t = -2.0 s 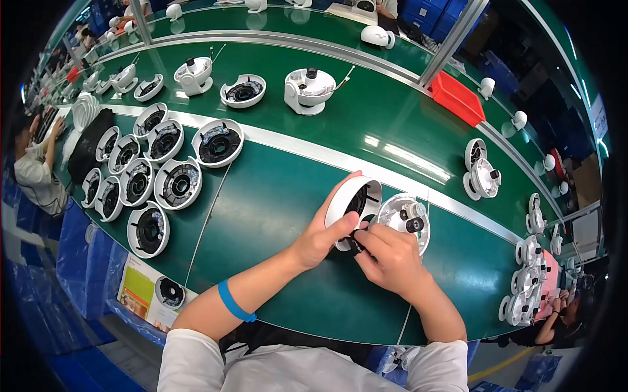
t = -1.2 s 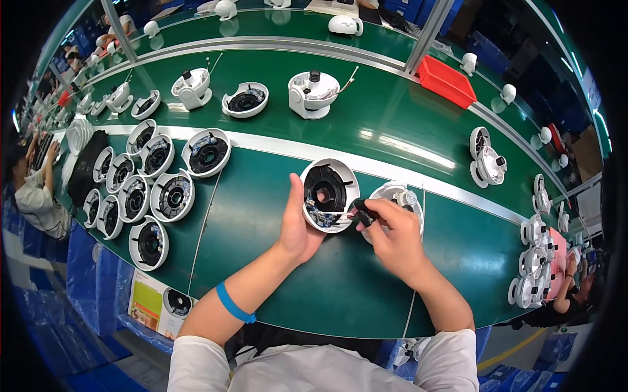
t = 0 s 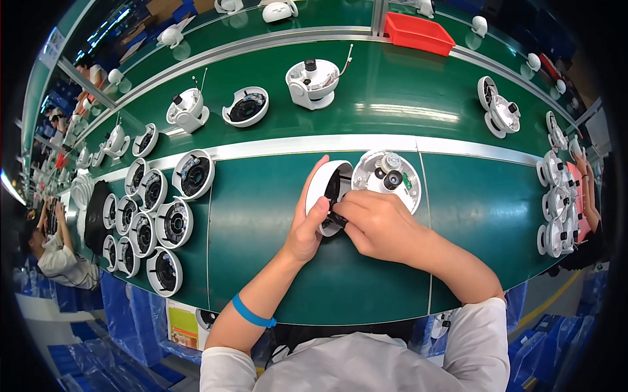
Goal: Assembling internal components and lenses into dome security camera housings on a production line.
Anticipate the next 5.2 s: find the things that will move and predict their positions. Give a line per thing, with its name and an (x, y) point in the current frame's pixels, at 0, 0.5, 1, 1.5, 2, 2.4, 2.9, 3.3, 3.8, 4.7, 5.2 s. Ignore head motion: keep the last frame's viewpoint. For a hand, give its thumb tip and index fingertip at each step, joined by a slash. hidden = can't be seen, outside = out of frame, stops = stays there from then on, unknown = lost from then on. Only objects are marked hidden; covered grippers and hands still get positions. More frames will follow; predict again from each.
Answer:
white dome cover with black insert: (330, 196) (310, 213) (286, 203) (392, 82) (399, 62) stops
white camera body with lens: (387, 181) (387, 181) (318, 224) (409, 113) (407, 90) stops
white dome cover with black insert: (245, 107) (245, 107) (245, 107) (245, 107) (71, 159) (53, 261) (44, 241) (55, 236) (58, 233) (54, 227) (56, 222)
white camera body with lens: (312, 83) (312, 83) (312, 83) (312, 83) (252, 8) (35, 136) (37, 246) (268, 181) stops
left hand: (325, 197)/(327, 160) (268, 274)/(278, 206) (182, 240)/(224, 226) (102, 82)/(152, 83) (62, 183)/(64, 177) (33, 247)/(51, 232) (30, 235)/(44, 223) (40, 237)/(59, 216) (46, 249)/(61, 206) (44, 244)/(56, 203) (41, 222)/(58, 198)
right hand: (351, 222)/(339, 212) (302, 290)/(299, 289) (248, 305)/(242, 277) (465, 13)/(456, 19) outside (32, 127)/(37, 122) (45, 265)/(44, 252) (63, 255)/(57, 245) (78, 251)/(71, 244) (70, 239)/(66, 234) (61, 237)/(55, 230)

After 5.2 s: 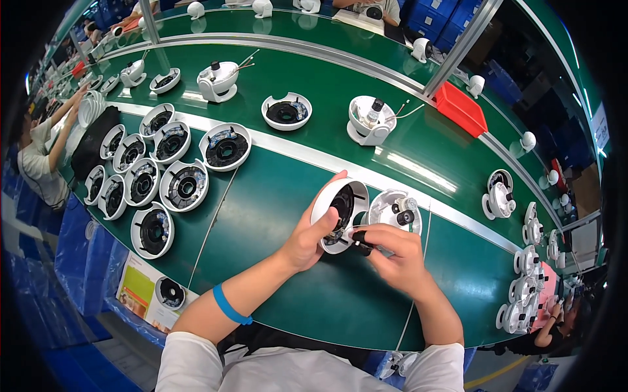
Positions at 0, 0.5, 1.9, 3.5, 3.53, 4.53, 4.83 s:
white dome cover with black insert: (339, 215) (335, 215) (295, 207) (338, 82) stops
white dome cover with black insert: (286, 112) (286, 112) (286, 112) (218, 164) (218, 166) (194, 161) (184, 159)
white camera body with lens: (371, 120) (371, 120) (371, 120) (384, 126) (386, 126) (317, 194) (310, 191)
left hand: (335, 208)/(344, 175) (326, 227)/(330, 170) (257, 189)/(283, 166) (164, 131)/(182, 121) (162, 131)/(181, 124) (111, 139)/(131, 139) (100, 132)/(123, 132)
right hand: (366, 249)/(361, 235) (333, 251)/(331, 235) (279, 231)/(273, 219) (380, 80)/(388, 78) (380, 81)/(387, 79) (133, 188)/(130, 166) (125, 158)/(125, 150)

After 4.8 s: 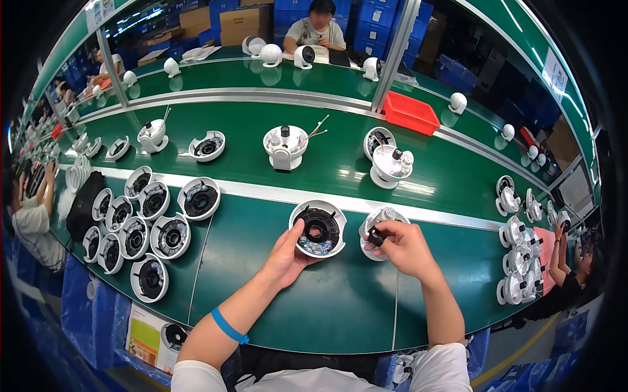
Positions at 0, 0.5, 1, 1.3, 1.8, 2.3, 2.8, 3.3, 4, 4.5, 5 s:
white dome cover with black insert: (317, 229) (292, 229) (280, 229) (272, 229) (267, 235) (251, 232) (233, 214) (230, 221) (223, 221) (215, 216) (214, 224)
white camera body with lens: (384, 232) (367, 232) (355, 234) stops
left hand: (300, 220)/(317, 218) (259, 207)/(287, 207) (240, 212)/(262, 200) (225, 218)/(244, 193) (214, 241)/(224, 193) (176, 221)/(204, 187) (164, 184)/(189, 183) (155, 191)/(181, 182) (136, 196)/(164, 178) (134, 179)/(159, 181) (129, 188)/(151, 178)
right hand: (378, 239)/(368, 234) (318, 230)/(312, 224) (269, 245)/(267, 236) (254, 243)/(253, 233) (237, 236)/(235, 231) (217, 221)/(213, 217) (192, 222)/(181, 214) (178, 216)/(171, 206) (162, 215)/(159, 208) (160, 197)/(158, 189) (142, 209)/(140, 202)

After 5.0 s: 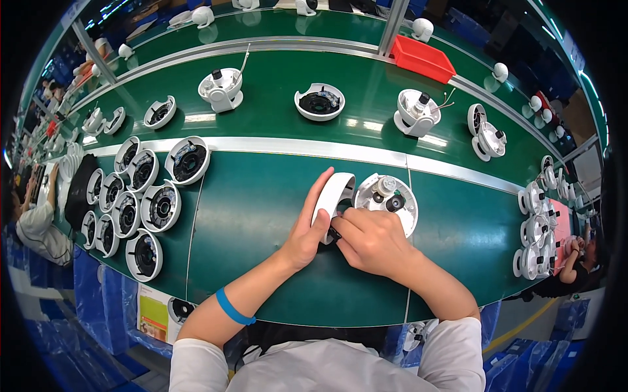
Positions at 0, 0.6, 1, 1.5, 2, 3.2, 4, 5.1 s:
white dome cover with black insert: (334, 206) (323, 206) (348, 159) (354, 79) stops
white camera body with lens: (387, 204) (387, 204) (363, 207) (364, 103) (367, 99) stops
white dome cover with black insert: (320, 102) (320, 102) (320, 102) (267, 126) (249, 204) (182, 190) (168, 192) (151, 191)
white camera body with lens: (417, 113) (417, 113) (417, 113) (417, 113) (408, 131) (149, 191) (87, 183) (87, 183)
left hand: (320, 208)/(330, 172) (310, 211)/(314, 175) (318, 114)/(331, 125) (235, 132)/(222, 121) (168, 192)/(186, 185) (74, 183)/(96, 178) (71, 188)/(96, 166) (71, 178)/(88, 171)
right hand: (343, 236)/(339, 227) (342, 231)/(341, 220) (382, 210)/(376, 181) (371, 81)/(370, 68) (418, 121)/(415, 105) (103, 215)/(95, 202) (105, 204)/(99, 198) (87, 205)/(81, 197)

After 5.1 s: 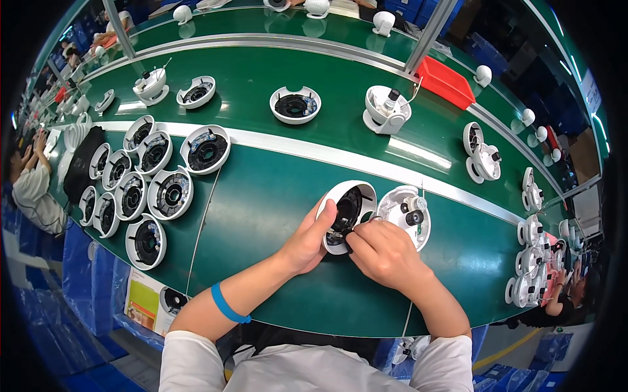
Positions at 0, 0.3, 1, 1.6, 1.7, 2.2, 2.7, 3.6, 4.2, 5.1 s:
white dome cover with black insert: (346, 216) (341, 215) (324, 210) (307, 204) (305, 204) (299, 202) (280, 199) (246, 59) (236, 61) (236, 61)
white camera body with lens: (404, 217) (404, 217) (404, 217) (404, 217) (404, 217) (404, 217) (404, 217) (224, 79) stops
white dome cover with black insert: (295, 105) (295, 105) (295, 105) (295, 105) (295, 105) (295, 105) (295, 105) (295, 105) (286, 127) (131, 283)
white camera body with lens: (387, 110) (387, 110) (387, 110) (387, 110) (387, 110) (387, 110) (387, 110) (387, 110) (387, 110) (363, 120)
white dome cover with black insert: (196, 92) (196, 92) (196, 92) (196, 92) (196, 92) (196, 92) (196, 92) (196, 92) (186, 132) (115, 324)
left hand: (330, 198)/(355, 190) (313, 198)/(338, 182) (254, 192)/(296, 168) (240, 185)/(265, 161) (234, 185)/(260, 159) (203, 190)/(237, 156) (180, 174)/(209, 154) (108, 89)/(126, 87) (97, 135)/(103, 126) (41, 287)/(41, 271)
right hand: (357, 251)/(352, 239) (340, 250)/(336, 235) (310, 226)/(298, 212) (258, 224)/(253, 211) (252, 222)/(247, 210) (231, 222)/(228, 214) (204, 213)/(201, 200) (153, 52)/(165, 44) (150, 148)/(164, 111) (278, 85)/(287, 71)

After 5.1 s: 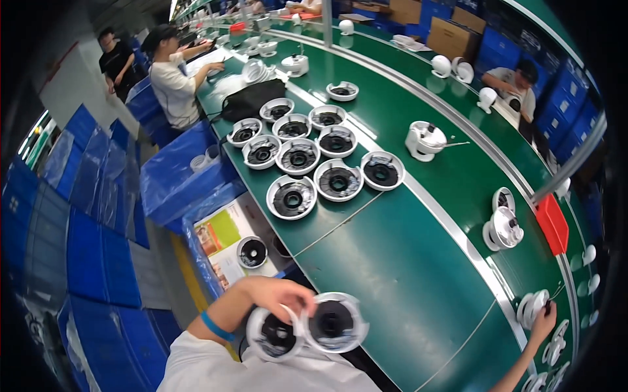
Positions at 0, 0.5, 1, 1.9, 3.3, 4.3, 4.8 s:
white dome cover with black insert: (334, 321) (210, 215) hidden hidden hidden hidden hidden
white camera body with lens: (534, 310) (475, 346) (494, 335) (531, 345) (509, 306) (493, 271) (493, 271)
white dome cover with black insert: (275, 332) (229, 200) hidden hidden hidden hidden hidden
white dome cover with black insert: (382, 171) (382, 171) (382, 171) (382, 171) (440, 291) stops
left hand: (288, 323)/(309, 313) (195, 204)/(192, 195) (256, 204)/(251, 195) (380, 257)/(383, 255) (479, 249)/(490, 279) (476, 264)/(478, 256) (474, 268)/(477, 251)
right hand: (544, 309)/(550, 302) (465, 348)/(478, 342) (501, 339)/(504, 331) (538, 332)/(537, 325) (484, 309)/(487, 300) (464, 289)/(466, 282) (460, 287)/(464, 282)

